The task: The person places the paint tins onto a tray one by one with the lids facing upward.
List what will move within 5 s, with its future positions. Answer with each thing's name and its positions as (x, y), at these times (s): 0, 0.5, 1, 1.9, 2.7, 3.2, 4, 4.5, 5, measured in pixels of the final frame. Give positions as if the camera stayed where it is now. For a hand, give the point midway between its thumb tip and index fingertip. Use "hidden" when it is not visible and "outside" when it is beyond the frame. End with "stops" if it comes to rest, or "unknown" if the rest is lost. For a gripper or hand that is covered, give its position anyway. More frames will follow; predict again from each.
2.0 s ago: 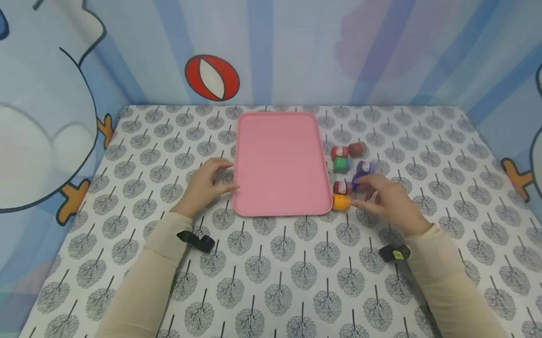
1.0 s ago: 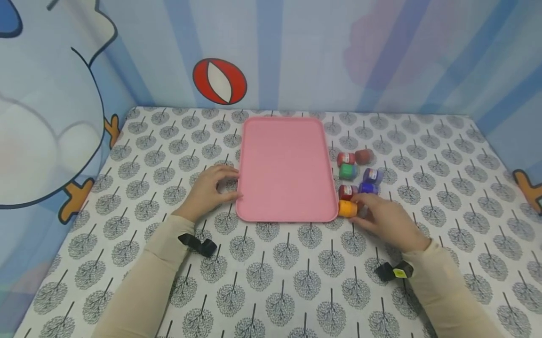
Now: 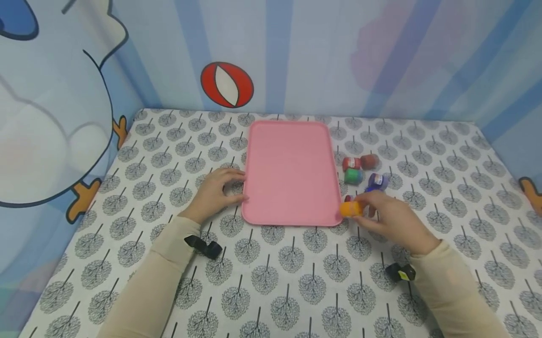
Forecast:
orange-yellow paint tin: (351, 209) (338, 209) (325, 209) (307, 212) stops
right hand: (347, 207) (334, 205) (320, 206) (302, 208) (299, 207) (313, 200) (330, 197) (342, 198) (350, 201)

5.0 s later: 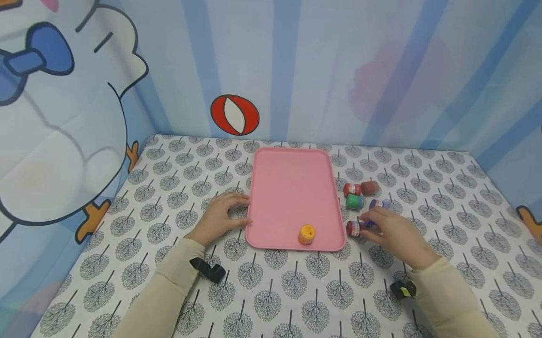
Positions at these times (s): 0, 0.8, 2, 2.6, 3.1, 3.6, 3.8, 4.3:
dark red paint tin: (354, 228) (354, 228) (357, 231) (359, 226) (354, 220) (343, 220) (340, 219) (331, 219)
right hand: (352, 224) (353, 226) (355, 228) (351, 221) (344, 217) (335, 215) (333, 215) (326, 214)

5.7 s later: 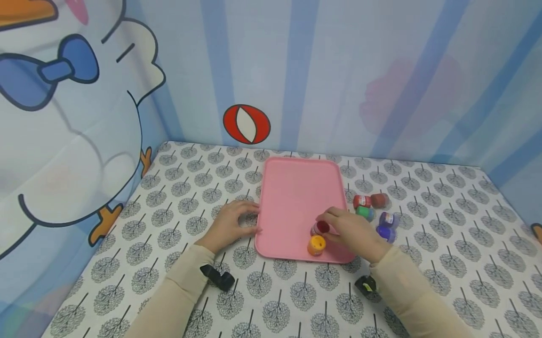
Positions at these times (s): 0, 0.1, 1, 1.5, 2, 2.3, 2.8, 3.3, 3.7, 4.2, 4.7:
right hand: (317, 224) (316, 224) (314, 224) (321, 222) (327, 220) (331, 219) (342, 220) (351, 221) (356, 221) (365, 222) (377, 226)

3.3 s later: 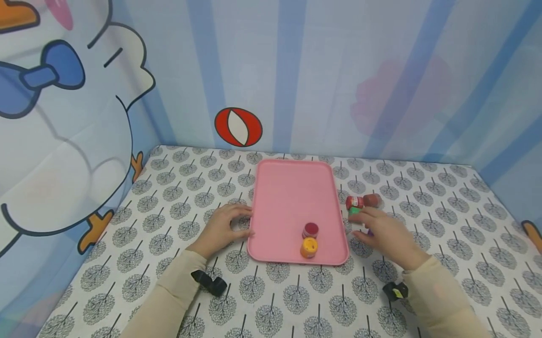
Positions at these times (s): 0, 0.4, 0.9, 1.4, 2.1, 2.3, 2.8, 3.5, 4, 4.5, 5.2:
blue paint tin: (376, 233) (376, 233) (376, 233) (376, 233) (376, 233) (376, 233) (377, 235) (376, 235) (371, 231) (364, 226) (343, 220)
right hand: (344, 222) (348, 222) (358, 223) (370, 226) (372, 233) (372, 233) (372, 234) (371, 232) (364, 226) (356, 222) (338, 217)

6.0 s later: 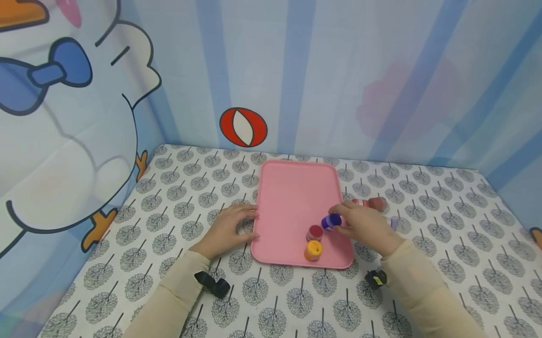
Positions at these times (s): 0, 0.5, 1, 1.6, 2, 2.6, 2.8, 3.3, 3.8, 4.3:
blue paint tin: (331, 222) (324, 221) (319, 221) stops
right hand: (327, 217) (320, 217) (316, 217) (313, 216) (313, 218) (318, 214) (324, 212) (341, 208) (350, 211) (354, 214)

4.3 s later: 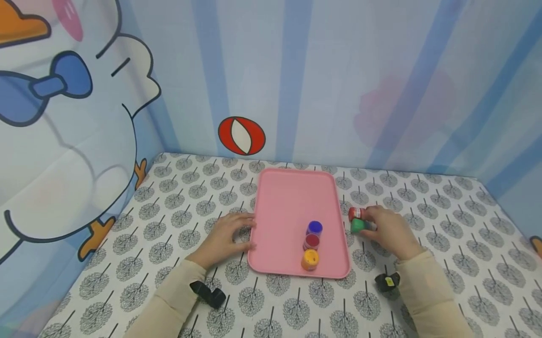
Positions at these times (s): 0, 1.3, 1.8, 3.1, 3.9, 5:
green paint tin: (358, 225) (358, 226) (359, 227) (343, 220) (329, 217) (319, 213)
right hand: (352, 222) (352, 222) (351, 219) (334, 216) (323, 213) (313, 211)

